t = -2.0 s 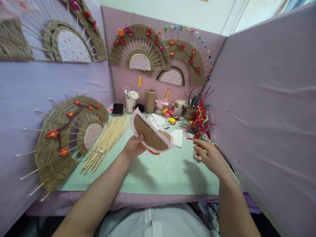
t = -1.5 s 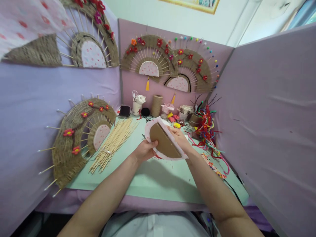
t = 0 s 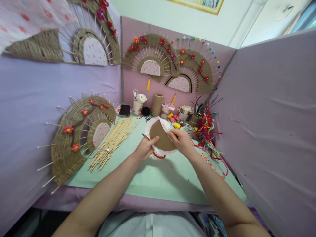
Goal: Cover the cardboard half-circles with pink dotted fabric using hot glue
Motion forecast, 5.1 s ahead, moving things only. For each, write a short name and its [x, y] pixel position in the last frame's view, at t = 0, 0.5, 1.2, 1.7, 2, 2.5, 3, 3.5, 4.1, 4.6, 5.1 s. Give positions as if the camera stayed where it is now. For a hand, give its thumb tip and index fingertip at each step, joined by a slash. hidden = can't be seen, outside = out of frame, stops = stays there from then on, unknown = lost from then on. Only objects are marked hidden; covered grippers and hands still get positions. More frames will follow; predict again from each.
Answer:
cardboard half-circle with pink dotted fabric: [162, 136] [159, 134] [158, 134] [161, 136] [164, 140] [164, 140] [162, 139] [162, 138] [156, 134] [157, 135] [153, 135]
left hand: [159, 136]/[160, 129] [158, 134]/[159, 128] [157, 133]/[156, 127] [160, 136]/[161, 130] [164, 141]/[164, 136] [164, 140]/[164, 135] [163, 139]/[163, 133] [162, 138]/[162, 132] [156, 133]/[155, 128] [157, 134]/[157, 130] [154, 132]/[153, 128]
right hand: [167, 133]/[168, 139] [168, 135]/[171, 144] [168, 139]/[166, 142] [176, 128]/[167, 131] [168, 124]/[171, 134] [170, 125]/[169, 135] [167, 129]/[168, 135] [168, 130]/[166, 136] [164, 134]/[168, 143] [163, 133]/[164, 140] [163, 137]/[161, 142]

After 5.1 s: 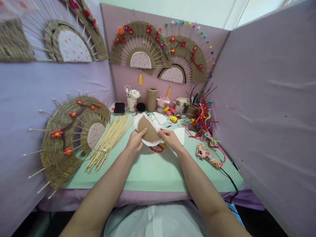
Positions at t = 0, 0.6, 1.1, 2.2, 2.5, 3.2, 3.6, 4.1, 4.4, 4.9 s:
cardboard half-circle with pink dotted fabric: [148, 130] [147, 128] [158, 140] [157, 139] [156, 137] [149, 131] [148, 129] [136, 127] stops
red and yellow handled scissors: [154, 146] [154, 146] [154, 146] [154, 146] [154, 146] [154, 146] [154, 146] [154, 146] [151, 141] [151, 138]
left hand: [148, 127]/[147, 124] [147, 126]/[145, 121] [159, 140]/[160, 136] [159, 137]/[158, 134] [157, 135]/[156, 132] [151, 129]/[150, 126] [149, 127]/[147, 123] [132, 124]/[131, 121] [130, 125]/[130, 120] [128, 125]/[129, 120]
right hand: [159, 131]/[157, 137] [160, 132]/[160, 137] [165, 124]/[163, 130] [163, 127]/[162, 133] [161, 129]/[160, 132] [158, 134]/[159, 139] [157, 135]/[158, 141] [157, 143]/[159, 144] [156, 144]/[159, 144] [157, 142]/[159, 139]

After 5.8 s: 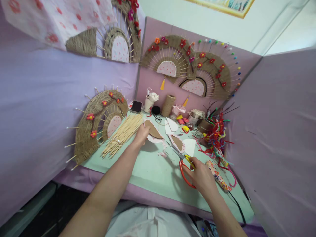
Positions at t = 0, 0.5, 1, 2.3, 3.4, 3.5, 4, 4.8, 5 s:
cardboard half-circle with pink dotted fabric: [154, 132] [154, 132] [154, 132] [157, 131] [165, 133] [165, 134] [166, 137] [168, 139] [169, 139]
red and yellow handled scissors: [181, 157] [176, 156] [175, 155] [191, 158] [203, 164] [202, 165] [202, 167] stops
left hand: [151, 127]/[151, 124] [151, 128]/[151, 126] [152, 128]/[151, 126] [153, 126]/[154, 125] [163, 131]/[165, 132] [163, 132]/[165, 133] [161, 133]/[166, 135] [163, 135]/[167, 137] [164, 135]/[166, 137]
right hand: [184, 164]/[188, 163] [181, 162]/[186, 162] [180, 162]/[185, 162] [193, 164]/[199, 167] [197, 171]/[201, 173] [196, 172]/[201, 174] [195, 171]/[201, 177] stops

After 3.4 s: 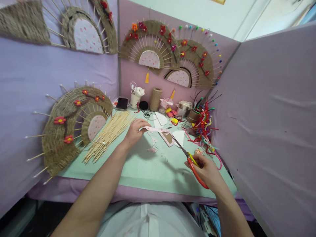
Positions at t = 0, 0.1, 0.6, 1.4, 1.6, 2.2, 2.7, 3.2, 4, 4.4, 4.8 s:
cardboard half-circle with pink dotted fabric: [152, 128] [152, 130] [153, 133] [156, 134] [156, 134] [155, 135] [155, 134] [154, 134] [145, 123] [152, 132] [155, 135]
red and yellow handled scissors: [188, 156] [187, 156] [186, 158] [185, 158] [185, 158] [183, 159] [182, 158] [182, 156] [175, 149] [170, 144] [166, 139]
left hand: [149, 127]/[151, 127] [149, 128]/[152, 128] [148, 130]/[153, 130] [150, 131]/[154, 132] [151, 131]/[154, 133] [152, 134]/[153, 133] [151, 133]/[153, 133] [151, 132]/[153, 133] [144, 123]/[143, 116] [149, 132]/[152, 122] [154, 136]/[156, 127]

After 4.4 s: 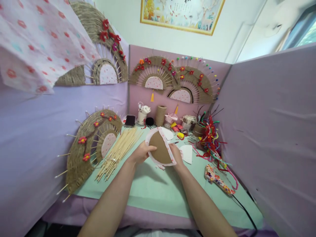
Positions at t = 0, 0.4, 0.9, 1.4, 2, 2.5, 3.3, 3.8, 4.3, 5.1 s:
cardboard half-circle with pink dotted fabric: [160, 147] [163, 151] [164, 152] [159, 148] [169, 134] [145, 132] [145, 132] [140, 132] stops
red and yellow handled scissors: [179, 159] [174, 154] [174, 154] [174, 154] [174, 154] [174, 154] [167, 147] stops
left hand: [158, 148]/[160, 138] [162, 151]/[164, 142] [162, 150]/[163, 143] [158, 143]/[158, 142] [161, 149]/[163, 142] [148, 134]/[149, 135] [145, 134]/[148, 134] [142, 133]/[145, 133] [142, 134]/[144, 134] [144, 135]/[147, 135]
right hand: [167, 145]/[166, 145] [177, 140]/[176, 139] [175, 141]/[176, 138] [169, 143]/[164, 146] [171, 139]/[172, 142] [163, 149]/[163, 152] [165, 151]/[168, 153] [162, 150]/[166, 146] [163, 150]/[166, 145] [162, 149]/[167, 150]

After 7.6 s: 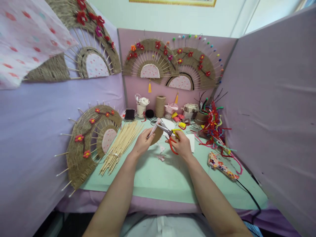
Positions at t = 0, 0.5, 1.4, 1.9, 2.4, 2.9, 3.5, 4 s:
cardboard half-circle with pink dotted fabric: [157, 133] [156, 136] [156, 132] [155, 133] [151, 132] [152, 132] [141, 128] [138, 128]
red and yellow handled scissors: [170, 134] [171, 134] [174, 133] [167, 147] [167, 149] [167, 149] [164, 144] [171, 136]
left hand: [154, 134]/[157, 130] [155, 135]/[158, 131] [152, 131]/[154, 128] [151, 132]/[150, 125] [151, 134]/[150, 127] [154, 135]/[154, 130] [145, 130]/[144, 126] [140, 129]/[138, 125]
right hand: [168, 139]/[172, 134] [168, 139]/[173, 136] [172, 137]/[175, 139] [167, 147]/[169, 146] [165, 136]/[163, 137] [172, 137]/[172, 136] [170, 148]/[169, 145] [168, 139]/[172, 137]

